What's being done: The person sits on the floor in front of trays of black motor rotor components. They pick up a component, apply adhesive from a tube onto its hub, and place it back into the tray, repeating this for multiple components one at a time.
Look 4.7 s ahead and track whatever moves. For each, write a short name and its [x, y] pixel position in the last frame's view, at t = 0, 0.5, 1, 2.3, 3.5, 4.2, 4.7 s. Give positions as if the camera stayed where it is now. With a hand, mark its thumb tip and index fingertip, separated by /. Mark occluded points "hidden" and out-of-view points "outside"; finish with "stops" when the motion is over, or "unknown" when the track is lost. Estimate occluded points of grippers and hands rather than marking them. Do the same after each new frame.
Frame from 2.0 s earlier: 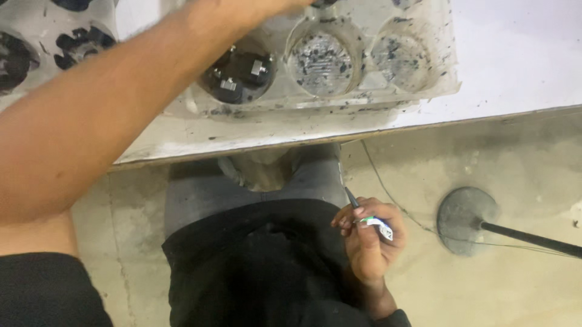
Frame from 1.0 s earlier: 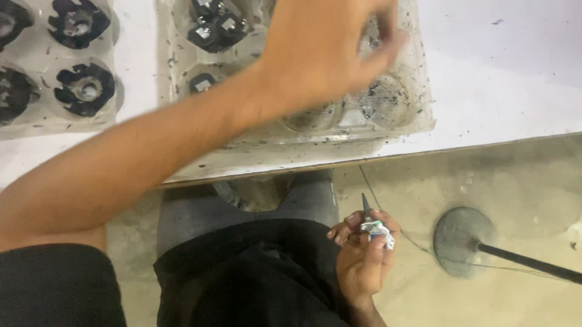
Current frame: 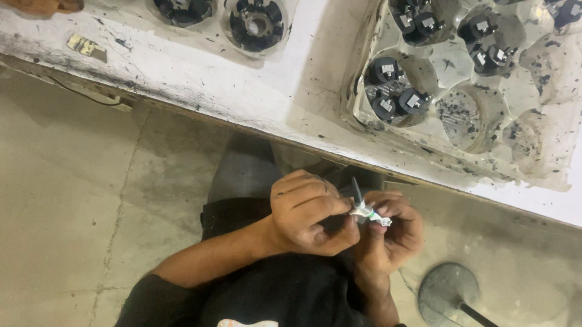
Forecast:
crumpled adhesive tube with black nozzle: [367, 212] [340, 197] [344, 202] [332, 196] [369, 212] [352, 251] [351, 253]
black spoked rotor with metal hub: outside outside outside outside hidden [288, 177] [303, 189]
left hand: [355, 212]/[344, 207] [336, 194]/[335, 185] [331, 191]/[339, 188] [333, 191]/[331, 185] [94, 6]/outside [255, 137]/[299, 139] [275, 151]/[315, 160]
right hand: [372, 220]/[378, 212] [346, 203]/[357, 195] [350, 194]/[353, 192] [339, 193]/[346, 190] [366, 214]/[370, 203] [338, 247]/[335, 239] [334, 243]/[332, 244]

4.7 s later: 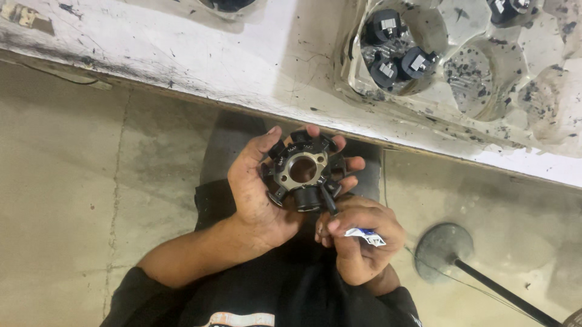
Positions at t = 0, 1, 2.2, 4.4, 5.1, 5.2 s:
crumpled adhesive tube with black nozzle: [358, 233] [360, 233] [361, 250] [356, 195] [321, 168] [324, 170]
black spoked rotor with metal hub: [303, 170] [299, 165] [301, 197] outside stops
left hand: [269, 127]/[315, 135] [260, 123]/[313, 122] [313, 216]/[344, 179] [218, 12]/[223, 6] [315, 172]/[303, 167] [320, 174]/[309, 169]
right hand: [339, 224]/[337, 225] [347, 228]/[339, 224] [350, 243]/[336, 244] [355, 202]/[350, 183] [327, 177]/[335, 168] [328, 175]/[337, 168]

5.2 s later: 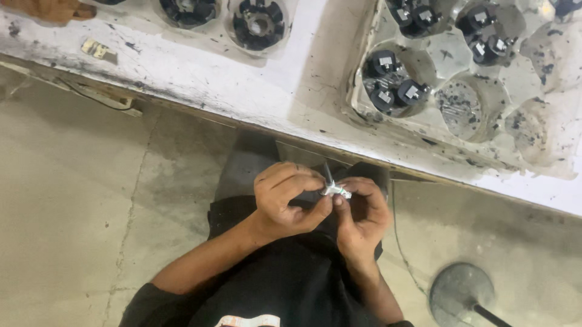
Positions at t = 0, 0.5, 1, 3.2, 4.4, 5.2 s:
crumpled adhesive tube with black nozzle: [334, 189] [333, 198] [310, 191] [373, 204] [363, 249] [363, 242]
left hand: [330, 191]/[320, 185] [328, 192]/[326, 186] [312, 179]/[313, 179] outside [291, 154]/[326, 153] [295, 151]/[331, 156]
right hand: [336, 196]/[345, 189] [332, 196]/[339, 190] [319, 190]/[324, 187] [368, 205]/[367, 196] [347, 243]/[339, 245] [353, 237]/[342, 243]

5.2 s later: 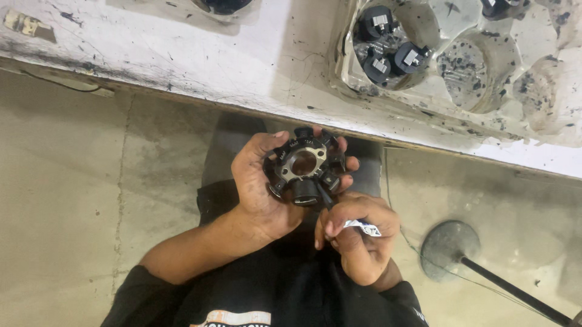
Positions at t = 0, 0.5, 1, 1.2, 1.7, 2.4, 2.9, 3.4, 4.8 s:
crumpled adhesive tube with black nozzle: [356, 225] [357, 230] [362, 250] [358, 247] [358, 247] [354, 246] [362, 259] [356, 266] [343, 258]
black spoked rotor with metal hub: [305, 165] [289, 141] [312, 180] [311, 191] [314, 185] [309, 169] [302, 166] [303, 165] [308, 178]
left hand: [279, 131]/[319, 134] [252, 111]/[291, 97] [309, 201]/[330, 154] [313, 213]/[337, 166] [316, 204]/[340, 164] [313, 183]/[325, 148] [284, 160]/[304, 137] [282, 152]/[305, 132] [293, 182]/[313, 156]
right hand: [346, 220]/[335, 227] [347, 224]/[332, 220] [347, 243]/[334, 251] [346, 238]/[332, 247] [350, 245]/[332, 244] [346, 242]/[328, 242] [345, 258]/[341, 237] [326, 276]/[355, 254] [325, 246]/[321, 244]

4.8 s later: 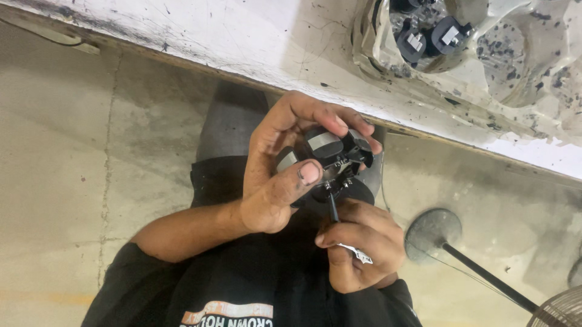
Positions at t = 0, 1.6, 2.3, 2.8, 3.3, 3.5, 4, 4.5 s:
crumpled adhesive tube with black nozzle: [351, 249] [349, 226] [372, 215] [339, 195] [355, 160] [330, 146] [163, 99] hidden
black spoked rotor with metal hub: [327, 163] [322, 170] [252, 48] hidden hidden hidden hidden hidden
left hand: [312, 168]/[334, 139] [330, 192]/[328, 145] [224, 29]/outside unknown
right hand: [332, 235]/[328, 233] [336, 219]/[331, 207] [358, 201]/[346, 203] [330, 191]/[318, 189] [354, 163]/[357, 141] [341, 161]/[339, 126] [258, 145]/[255, 116] [264, 138]/[263, 118]

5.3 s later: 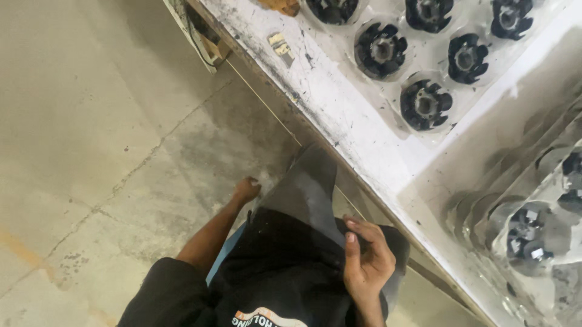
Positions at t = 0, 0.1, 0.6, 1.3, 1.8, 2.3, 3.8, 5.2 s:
stained orange rag: [280, 5] [280, 5] [280, 5] [280, 5] outside outside hidden hidden
left hand: [267, 181]/[260, 174] [270, 176]/[264, 169] [279, 156]/[270, 146] [156, 160]/[146, 157] [61, 60]/[58, 54] outside unknown
right hand: [352, 234]/[351, 226] [357, 229]/[356, 224] [443, 232]/[438, 224] [320, 69]/[326, 54] outside outside outside outside

